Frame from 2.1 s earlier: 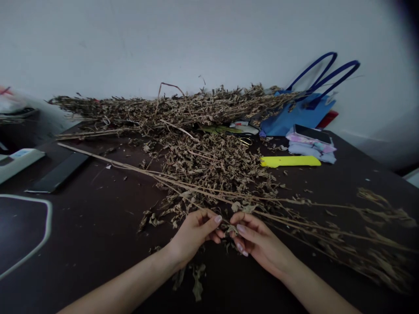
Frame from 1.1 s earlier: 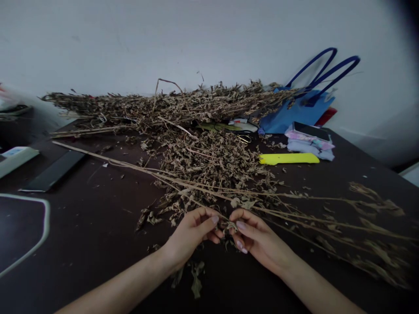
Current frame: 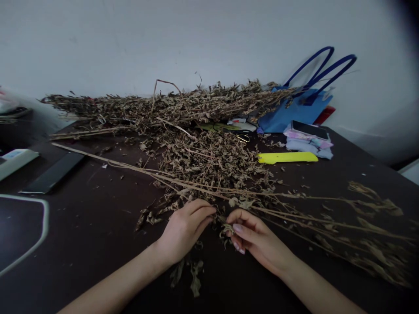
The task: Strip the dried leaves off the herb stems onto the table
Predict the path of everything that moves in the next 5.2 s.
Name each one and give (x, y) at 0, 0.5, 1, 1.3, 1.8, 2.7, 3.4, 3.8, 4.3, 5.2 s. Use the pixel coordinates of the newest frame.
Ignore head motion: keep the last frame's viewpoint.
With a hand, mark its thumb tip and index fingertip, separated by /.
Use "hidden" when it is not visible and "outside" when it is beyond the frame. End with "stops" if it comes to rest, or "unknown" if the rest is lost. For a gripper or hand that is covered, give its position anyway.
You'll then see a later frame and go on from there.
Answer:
left hand: (210, 219)/(218, 213) (212, 218)/(219, 218) (205, 218)/(220, 210) (207, 218)/(217, 214) (208, 218)/(216, 216) (212, 220)/(215, 224) (215, 219)/(217, 220) (213, 217)/(214, 221) (204, 210)/(211, 206) (202, 210)/(206, 208)

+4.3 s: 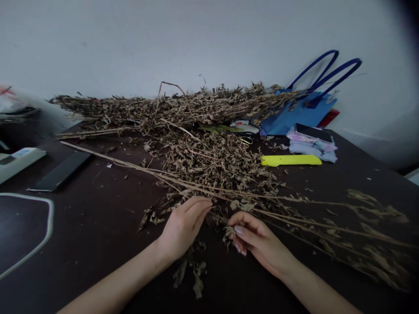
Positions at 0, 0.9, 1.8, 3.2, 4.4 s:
left hand: (208, 211)/(215, 207) (205, 210)/(209, 209) (219, 213)/(220, 212) (228, 227)/(226, 224) (214, 221)/(227, 213)
right hand: (235, 227)/(232, 226) (237, 227)/(232, 225) (240, 229)/(235, 225) (235, 233)/(231, 227) (237, 225)/(238, 239)

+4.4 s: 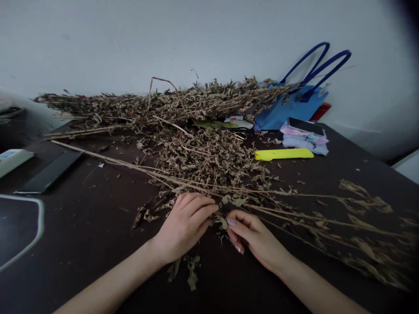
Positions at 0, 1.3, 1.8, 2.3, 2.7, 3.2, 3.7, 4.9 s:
right hand: (229, 219)/(231, 232) (230, 214)/(231, 225) (231, 214)/(233, 225) (231, 216)/(230, 222) (230, 220)/(227, 220) (228, 222)/(228, 226) (227, 226)/(226, 228) (227, 226)/(228, 229)

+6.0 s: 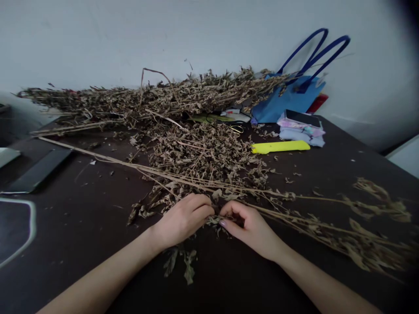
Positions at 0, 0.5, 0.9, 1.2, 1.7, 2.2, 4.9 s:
left hand: (209, 214)/(214, 215) (206, 209)/(212, 210) (205, 210)/(211, 210) (205, 208)/(211, 209) (205, 208)/(209, 210) (198, 200)/(203, 199) (204, 204)/(209, 204)
right hand: (223, 221)/(222, 221) (227, 219)/(227, 222) (229, 220)/(229, 224) (228, 221)/(224, 217) (228, 214)/(225, 215) (246, 202)/(241, 192) unknown

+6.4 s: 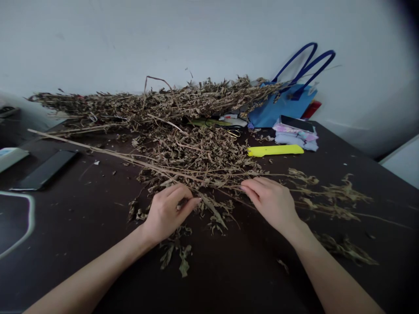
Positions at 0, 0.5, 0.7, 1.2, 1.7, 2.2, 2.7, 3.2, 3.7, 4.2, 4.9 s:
left hand: (197, 200)/(191, 204) (198, 192)/(192, 206) (198, 190)/(198, 194) (203, 199)/(201, 204) (203, 201)/(201, 204) (204, 202)/(202, 205) (200, 198)/(199, 209) (199, 204)/(203, 204) (199, 204)/(203, 205) (197, 202)/(202, 200) (200, 206)/(199, 207)
right hand: (245, 187)/(243, 189) (246, 186)/(244, 188) (245, 187)/(243, 189) (245, 186)/(244, 188) (241, 189)/(240, 187) (225, 211)/(217, 207) (222, 209)/(218, 206) (222, 206)/(217, 205) (222, 206)/(217, 205) (221, 210)/(215, 209) (220, 208)/(215, 209)

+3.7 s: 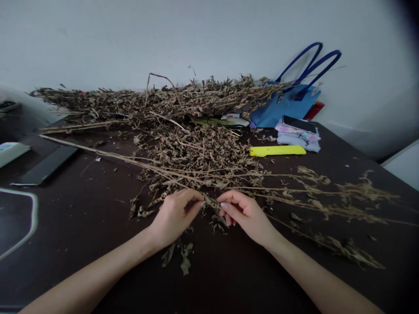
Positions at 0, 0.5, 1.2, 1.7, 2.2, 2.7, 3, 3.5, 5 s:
left hand: (201, 202)/(205, 204) (199, 200)/(205, 199) (202, 204)/(201, 205) (204, 207)/(206, 205) (207, 210)/(209, 209) (207, 212)/(211, 213) (208, 212)/(210, 212) (205, 208)/(208, 208) (204, 204)/(205, 205)
right hand: (224, 205)/(219, 204) (223, 209)/(217, 208) (222, 207)/(217, 208) (221, 205)/(213, 203) (214, 211)/(216, 215) (215, 210)/(219, 218) (218, 207)/(219, 214) (218, 209)/(213, 212) (217, 209)/(219, 217)

